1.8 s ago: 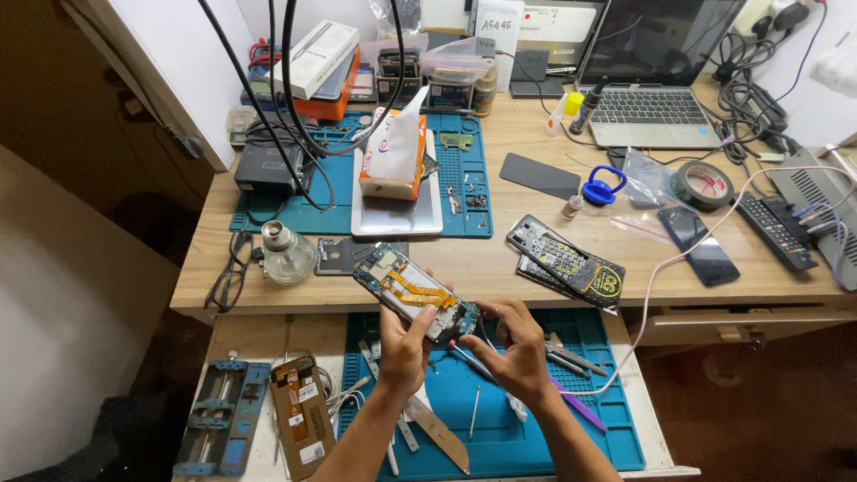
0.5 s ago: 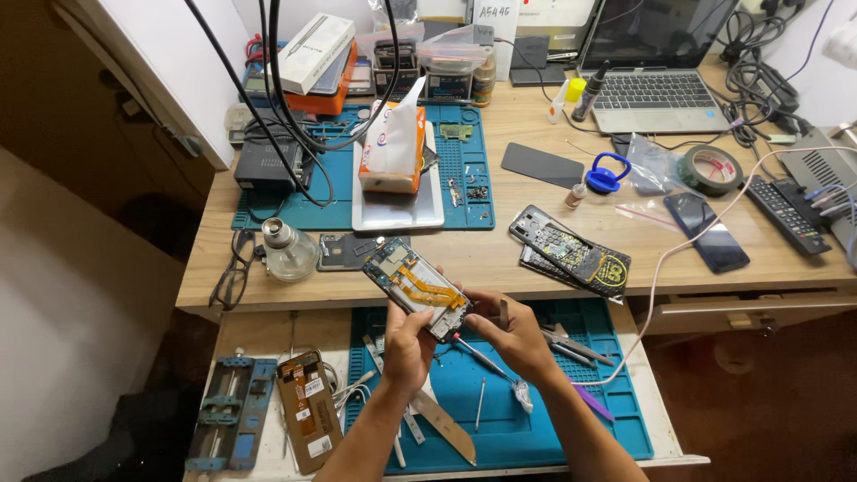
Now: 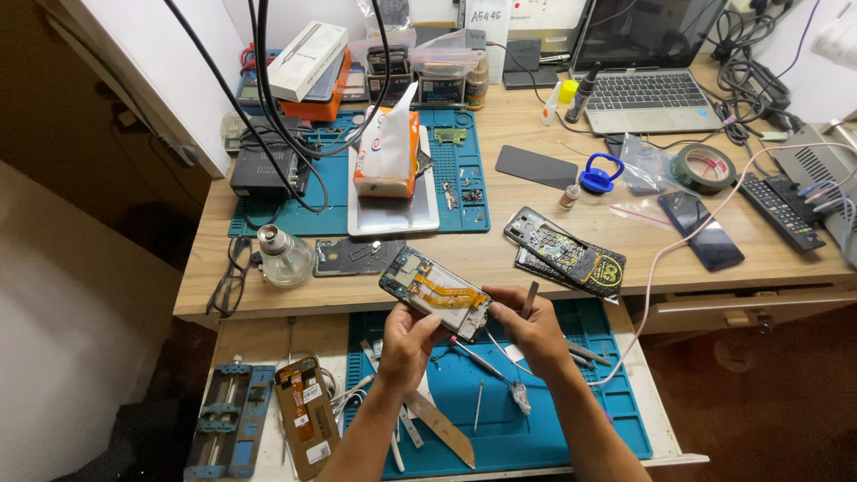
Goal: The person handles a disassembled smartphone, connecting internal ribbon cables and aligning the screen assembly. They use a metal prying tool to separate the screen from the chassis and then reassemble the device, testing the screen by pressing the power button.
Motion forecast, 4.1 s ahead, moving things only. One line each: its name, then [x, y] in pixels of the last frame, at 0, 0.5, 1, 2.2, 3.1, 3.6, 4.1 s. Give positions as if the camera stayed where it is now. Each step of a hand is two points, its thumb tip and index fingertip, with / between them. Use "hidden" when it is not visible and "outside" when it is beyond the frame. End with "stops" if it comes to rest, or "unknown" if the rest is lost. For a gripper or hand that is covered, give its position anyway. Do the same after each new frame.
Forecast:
slim metal tweezers: [529, 300] [532, 299] [513, 306] [497, 335] [512, 326] [521, 321] [475, 370]
left hand: [436, 315]/[436, 293] [442, 318]/[433, 291] [426, 309]/[432, 278] [423, 318]/[431, 279] [432, 306]/[439, 281] [423, 300]/[413, 284] [442, 313]/[427, 273]
right hand: [487, 303]/[480, 281] [494, 305]/[485, 285] [475, 320]/[464, 299] [453, 354]/[461, 293] [456, 341]/[493, 278] [484, 324]/[474, 304] [448, 350]/[453, 319]

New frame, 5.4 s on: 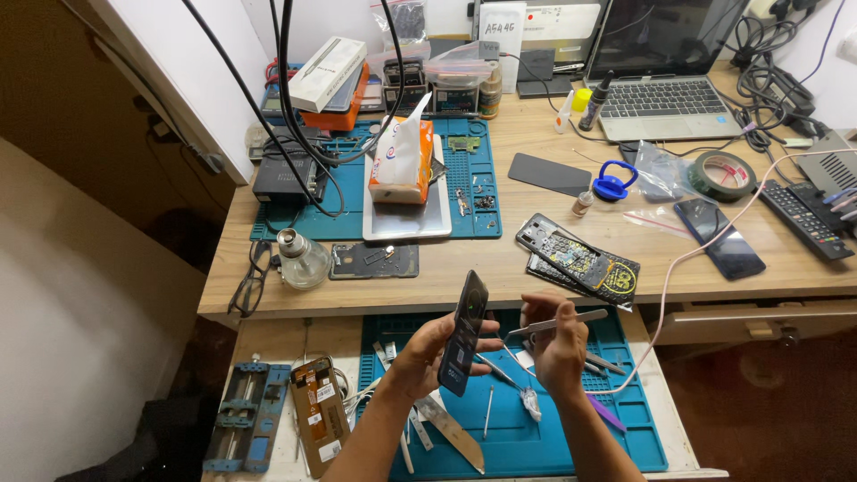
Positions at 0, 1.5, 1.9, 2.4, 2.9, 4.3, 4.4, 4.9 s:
phone chassis with orange ribbon cables: [461, 333] [424, 303] [426, 304] [429, 306] [434, 308] [470, 338] [470, 339] [478, 345]
phone screen panel with blue backing: [465, 333] [427, 303] [429, 304] [432, 306] [437, 308] [473, 340] [474, 340] [482, 345]
slim metal tweezers: [557, 321] [507, 256] stops
left hand: [452, 321]/[486, 313] [412, 301]/[438, 283] [415, 301]/[435, 283] [419, 303]/[439, 282] [428, 304]/[444, 283] [472, 346]/[493, 302] [473, 347]/[494, 302] [479, 353]/[504, 309]
right hand: [569, 307]/[527, 300] [516, 286]/[513, 283] [495, 317]/[489, 317] [518, 214]/[515, 211] [489, 172]/[483, 177] [499, 324]/[505, 296] [494, 330]/[503, 298] [490, 334]/[501, 296]

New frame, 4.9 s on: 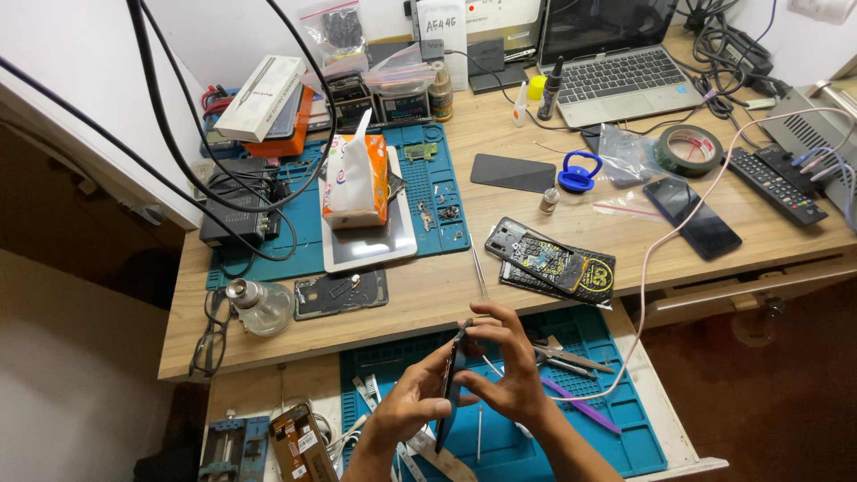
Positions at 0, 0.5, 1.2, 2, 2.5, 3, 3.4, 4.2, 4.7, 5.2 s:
phone chassis with orange ribbon cables: [449, 388] [451, 391] [453, 396] [457, 389] [454, 374] [455, 368] [446, 365] [446, 365] [426, 352] [441, 359]
phone screen panel with blue backing: [453, 388] [457, 391] [459, 398] [463, 389] [463, 374] [470, 366] [468, 360] [478, 349] [486, 340] [480, 342]
left hand: [447, 401]/[476, 338] [448, 402]/[478, 346] [452, 409]/[484, 355] [463, 395]/[467, 331] [461, 386]/[450, 322] [464, 382]/[444, 321] [455, 377]/[439, 318] [454, 379]/[440, 320] [436, 363]/[412, 311] [449, 369]/[430, 316]
right hand: [459, 376]/[466, 331] [463, 375]/[469, 336] [468, 383]/[477, 343] [468, 364]/[473, 313] [466, 352]/[462, 310] [477, 337]/[473, 300] [480, 330]/[476, 294] [489, 319]/[492, 282] [507, 313]/[514, 279] [498, 311]/[506, 278]

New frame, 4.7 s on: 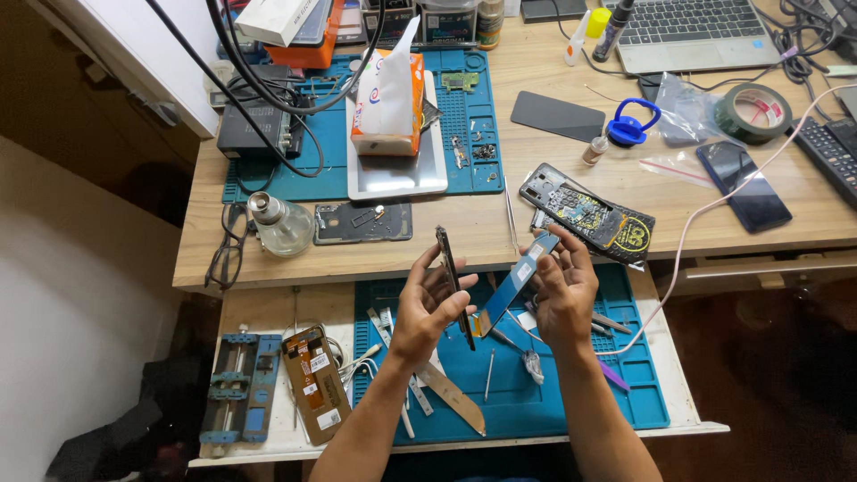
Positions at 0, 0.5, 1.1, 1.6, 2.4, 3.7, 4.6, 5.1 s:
phone chassis with orange ribbon cables: [454, 288] [467, 297] [466, 297] [451, 289] [435, 277] [486, 278] [502, 272] [526, 255]
phone screen panel with blue backing: [516, 284] [509, 285] [501, 285] [507, 276] [519, 273] [529, 281] [542, 279] [568, 265]
flat silver phone battery: hidden hidden hidden hidden [421, 296] [480, 293] [468, 309] [428, 287]
left hand: [467, 299]/[441, 246] [478, 307]/[459, 254] [479, 309]/[460, 253] [457, 300]/[446, 245] [428, 281]/[429, 243] [466, 300]/[460, 254] [454, 294]/[457, 293] [420, 276]/[424, 265]
right hand: [545, 257]/[553, 225] [536, 254]/[545, 222] [500, 290]/[520, 224] [499, 290]/[533, 218] [526, 277]/[550, 219] [540, 286]/[528, 234] [549, 277]/[542, 228] [574, 261]/[577, 216]

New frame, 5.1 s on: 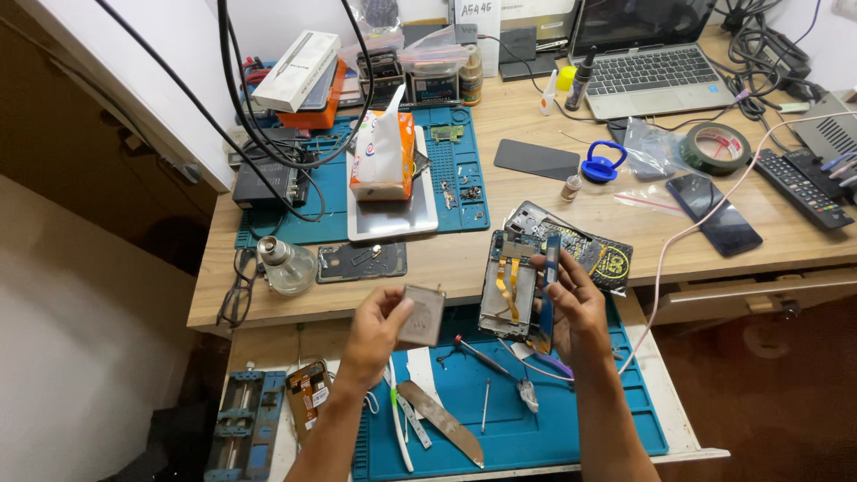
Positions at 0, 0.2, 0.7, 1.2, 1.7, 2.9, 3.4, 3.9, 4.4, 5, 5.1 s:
phone chassis with orange ribbon cables: [510, 284] [516, 283] [514, 288] [598, 267] [600, 275] [457, 302] [460, 304] [457, 308] [446, 328] [425, 321] [419, 318]
phone screen panel with blue backing: [549, 292] [557, 289] [555, 295] [653, 288] [647, 288] [518, 324] [509, 335] [508, 337] [490, 367] [500, 306] [505, 293]
flat silver phone battery: [420, 316] [434, 279] [459, 264] [494, 230] [543, 225] [524, 229] stops
left hand: [413, 307]/[417, 296] [434, 267]/[432, 262] [456, 255]/[447, 244] [494, 219]/[487, 206] [542, 217]/[532, 206] [444, 291]/[443, 270] [460, 332]/[430, 263] [454, 322]/[432, 267] [455, 310]/[439, 280] [413, 316]/[427, 268] [408, 315]/[418, 264]
right hand: [552, 287]/[555, 247] [560, 286]/[561, 249] [560, 292]/[560, 250] [673, 286]/[663, 247] [659, 285]/[654, 248] [532, 339]/[509, 275] [518, 346]/[499, 285] [516, 350]/[495, 286] [498, 392]/[472, 314] [503, 327]/[500, 246] [508, 306]/[517, 233]

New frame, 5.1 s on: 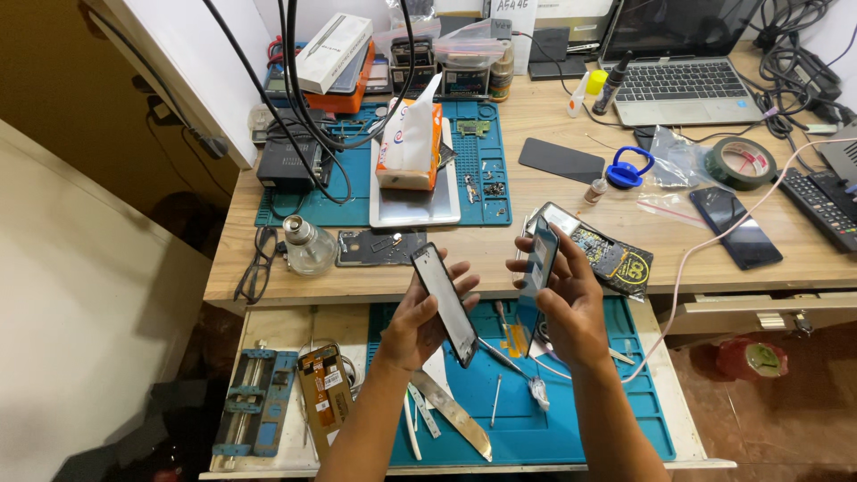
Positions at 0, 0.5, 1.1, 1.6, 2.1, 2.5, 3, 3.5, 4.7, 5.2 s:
phone chassis with orange ribbon cables: [443, 304] [455, 298] [461, 300] [464, 302] [467, 305] [466, 306] [466, 306] [467, 306] [469, 313] [470, 315]
phone screen panel with blue backing: [536, 285] [514, 278] [502, 286] [490, 292] [486, 296] [492, 292] [491, 293] [490, 293] [476, 313] [477, 315]
left hand: [435, 300]/[444, 252] [448, 314]/[446, 248] [458, 322]/[451, 251] [469, 326]/[459, 253] [477, 327]/[464, 257] [472, 329]/[465, 256] [471, 328]/[471, 258] [475, 325]/[476, 266] [483, 339]/[471, 262] [477, 334]/[475, 273]
right hand: [540, 298]/[550, 226] [501, 304]/[543, 233] [489, 307]/[529, 234] [478, 312]/[510, 236] [476, 310]/[505, 234] [485, 306]/[515, 232] [483, 305]/[514, 230] [480, 305]/[512, 230] [466, 322]/[483, 247] [472, 321]/[468, 266]

